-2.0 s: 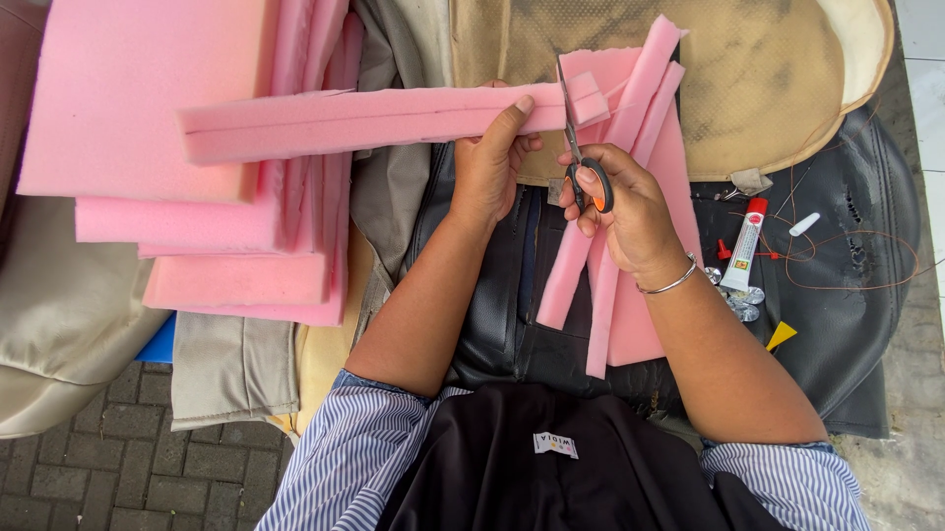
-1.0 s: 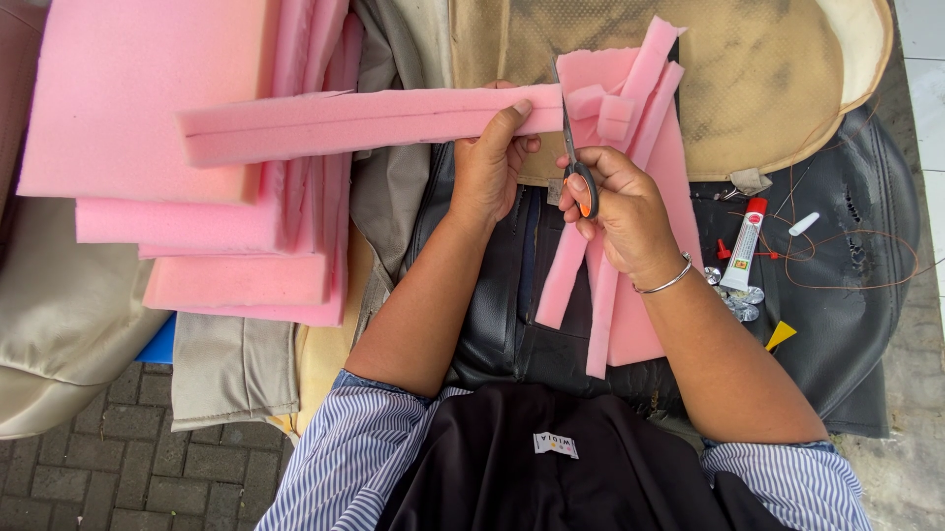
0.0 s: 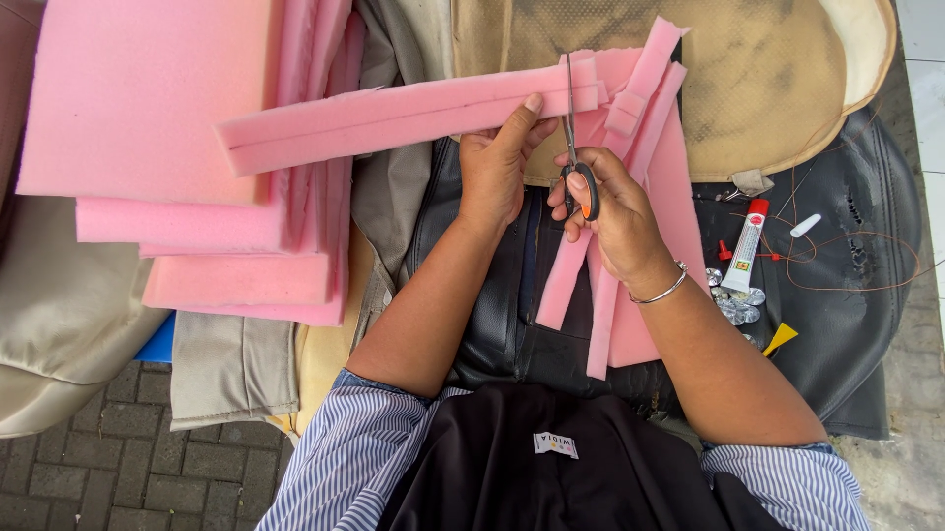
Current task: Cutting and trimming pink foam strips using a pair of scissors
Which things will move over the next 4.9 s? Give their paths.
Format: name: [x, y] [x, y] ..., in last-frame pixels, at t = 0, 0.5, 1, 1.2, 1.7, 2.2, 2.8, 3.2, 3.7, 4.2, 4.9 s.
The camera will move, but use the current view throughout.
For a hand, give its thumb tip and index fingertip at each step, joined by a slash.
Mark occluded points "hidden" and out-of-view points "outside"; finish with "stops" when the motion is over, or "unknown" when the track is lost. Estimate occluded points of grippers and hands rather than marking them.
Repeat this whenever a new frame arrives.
scissors with black and orange handles: [573, 152] [571, 154] [574, 151] [574, 153] [571, 155] [575, 151] [578, 149] [594, 141] [593, 141] [562, 162] [570, 155]
pink foam strip with a drawn centre line: [409, 115] [410, 114] [414, 116] [413, 115] [408, 114] [401, 102] [400, 89] [423, 92] [422, 96] [401, 92] [427, 104]
left hand: [533, 101]/[530, 97] [535, 101]/[538, 99] [547, 109]/[540, 109] [548, 108]/[540, 109] [542, 110]/[539, 114] [546, 112]/[541, 112] [505, 90]/[510, 89] [532, 103]/[530, 104] [540, 106]/[534, 101] [514, 90]/[505, 81] [541, 97]/[533, 95]
right hand: [574, 177]/[559, 162] [564, 182]/[559, 167] [574, 170]/[561, 163] [571, 172]/[562, 165] [567, 178]/[562, 168] [572, 174]/[565, 164] [579, 170]/[562, 159] [591, 164]/[581, 150] [582, 167]/[582, 152] [565, 185]/[550, 173] [568, 177]/[557, 165]

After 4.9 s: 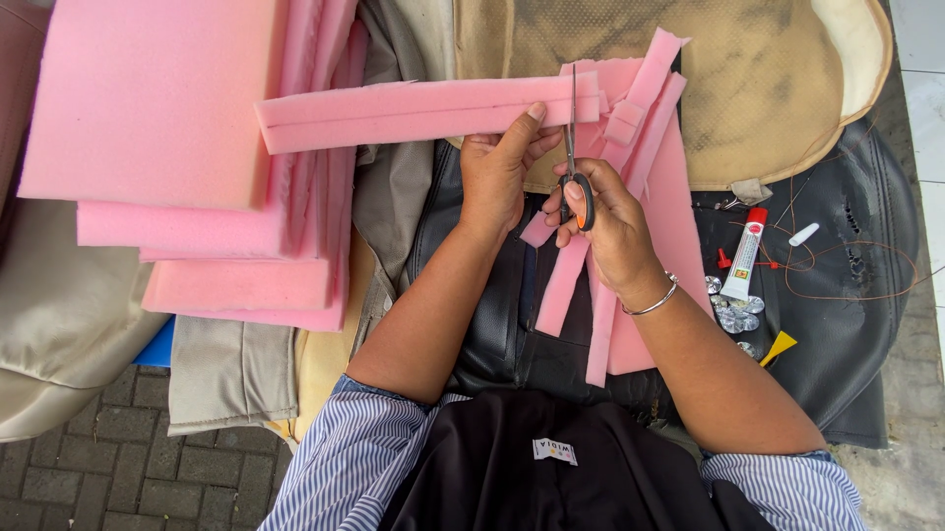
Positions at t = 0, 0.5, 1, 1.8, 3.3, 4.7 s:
pink foam strip with a drawn centre line: [430, 111] [426, 110] [432, 105] [427, 96] [441, 114] [449, 105]
left hand: [543, 104]/[535, 102] [541, 107]/[539, 109] [547, 118]/[543, 120] [519, 111]/[518, 112] [543, 109]/[537, 110] [558, 122]/[549, 126]

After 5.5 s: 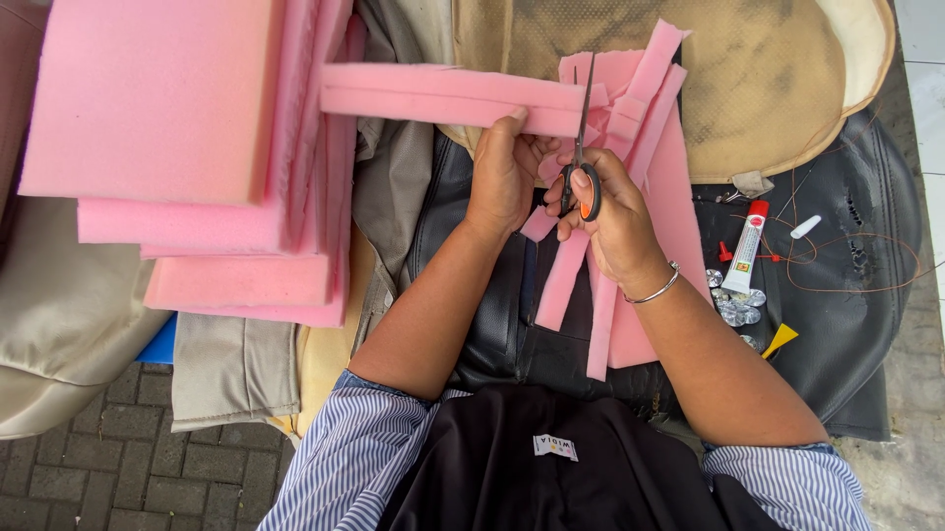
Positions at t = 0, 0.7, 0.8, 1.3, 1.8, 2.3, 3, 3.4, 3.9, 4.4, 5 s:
pink foam strip with a drawn centre line: [455, 97] [465, 99] [464, 98] [473, 99] [469, 105] [472, 111] [467, 116] [464, 115] [457, 108] [474, 111] [474, 108]
left hand: [520, 112]/[535, 116] [538, 103]/[536, 108] [539, 104]/[539, 106] [557, 108]/[546, 117] [552, 109]/[548, 122] [553, 122]/[549, 134] [529, 112]/[531, 115] [538, 119]/[540, 118] [534, 96]/[535, 93] [543, 109]/[536, 108] [544, 111]/[540, 121]
right hand: [577, 170]/[562, 164] [563, 184]/[555, 167] [559, 186]/[557, 174] [571, 165]/[561, 162] [563, 180]/[561, 171] [567, 174]/[562, 168] [572, 172]/[560, 168] [574, 173]/[563, 168] [572, 172]/[564, 162] [559, 183]/[552, 171] [557, 187]/[553, 173]

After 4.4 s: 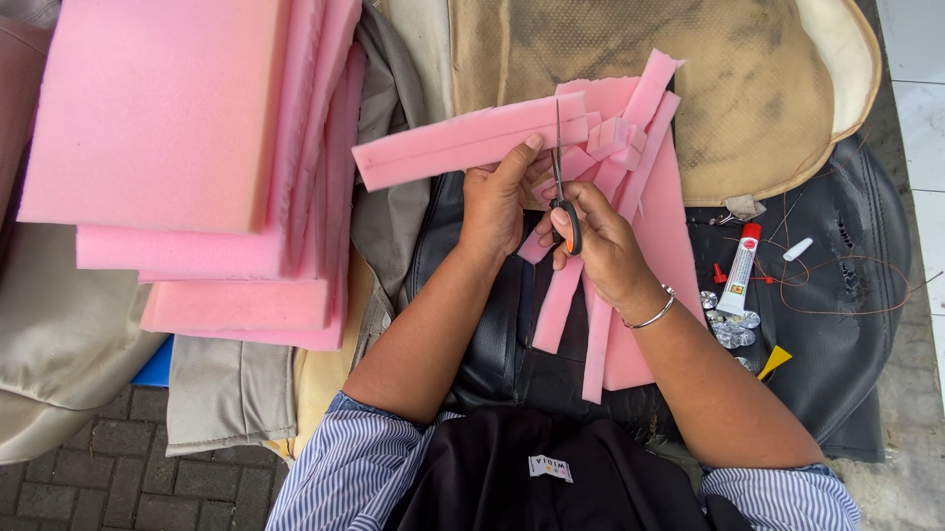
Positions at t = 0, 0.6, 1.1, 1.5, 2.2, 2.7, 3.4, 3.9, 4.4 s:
left hand: [539, 138]/[532, 136] [540, 139]/[536, 148] [548, 152]/[543, 166] [542, 144]/[540, 159] [542, 149]/[539, 158] [519, 125]/[516, 138] [549, 135]/[540, 153] [547, 135]/[538, 152] [548, 145]/[538, 159]

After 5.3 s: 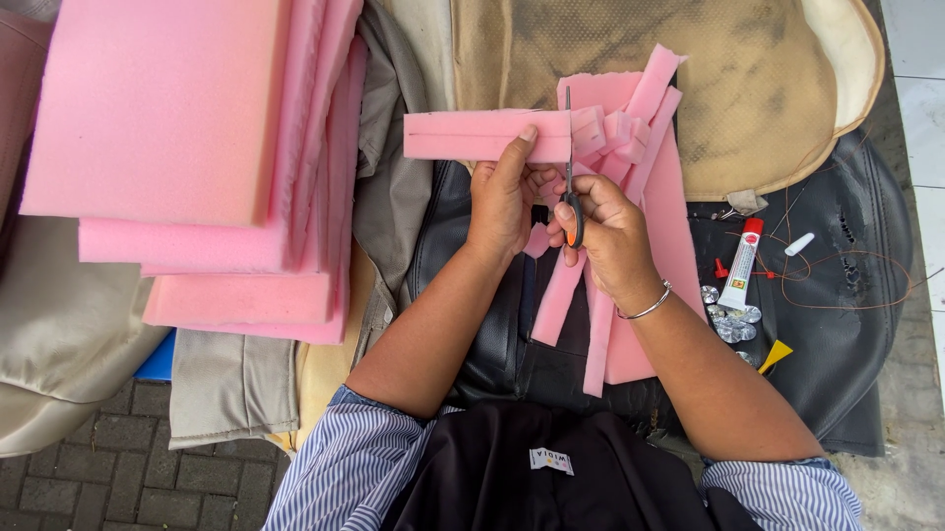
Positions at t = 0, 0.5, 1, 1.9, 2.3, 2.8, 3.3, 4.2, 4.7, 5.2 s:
scissors with black and orange handles: [570, 181] [548, 196] [555, 189] [564, 185] [565, 185] [571, 181] [592, 164] [570, 174] [571, 169] [564, 178]
pink foam strip with a drawn centre line: [487, 136] [478, 122] [495, 127] [496, 139] [497, 138] [506, 141] [473, 116] [497, 125] [503, 169] [513, 127]
left hand: [534, 128]/[533, 144] [514, 124]/[516, 135] [531, 128]/[527, 142] [555, 143]/[549, 156] [554, 144]/[550, 157] [561, 150]/[553, 162] [515, 147]/[515, 109] [490, 158]/[516, 107] [514, 186]/[517, 165] [499, 137]/[526, 120]
right hand: [557, 202]/[559, 191] [541, 216]/[538, 199] [546, 210]/[544, 195] [553, 205]/[551, 194] [553, 207]/[553, 195] [559, 200]/[559, 190] [572, 193]/[579, 170] [555, 199]/[564, 178] [558, 194]/[564, 174] [548, 209]/[562, 186]

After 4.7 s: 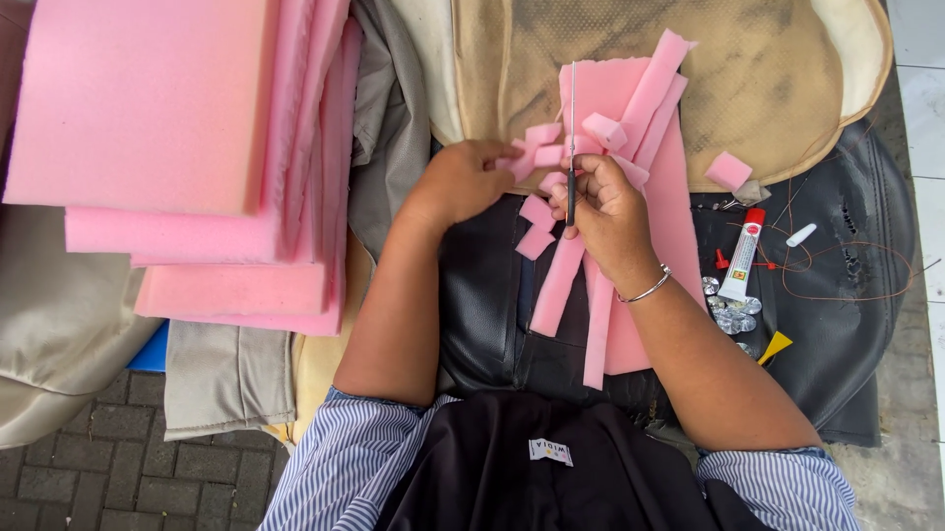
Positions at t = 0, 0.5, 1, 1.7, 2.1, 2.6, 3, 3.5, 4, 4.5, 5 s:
scissors with black and orange handles: [571, 159] [564, 169] [577, 165] [559, 179] [551, 178] [552, 176] [567, 174] [557, 181] stops
pink foam strip with a drawn centre line: [502, 159] [512, 116] [508, 106] [481, 77] [488, 80] [491, 82] [474, 86] [504, 100] [509, 104] [513, 122] [513, 125]
left hand: [512, 176]/[516, 155] [498, 126]/[526, 109] [492, 106]/[515, 104] [476, 93]/[468, 69] [484, 95]/[476, 68] [488, 98]/[483, 73] [484, 93]/[475, 85] [515, 111]/[512, 111] [522, 120]/[521, 118] [538, 115]/[528, 121] [544, 118]/[534, 127]
right hand: [558, 186]/[565, 165] [548, 201]/[563, 177] [561, 195]/[566, 171] [550, 207]/[552, 186] [537, 212]/[553, 185] [542, 211]/[556, 183] [553, 201]/[558, 174] [548, 208]/[546, 186] stops

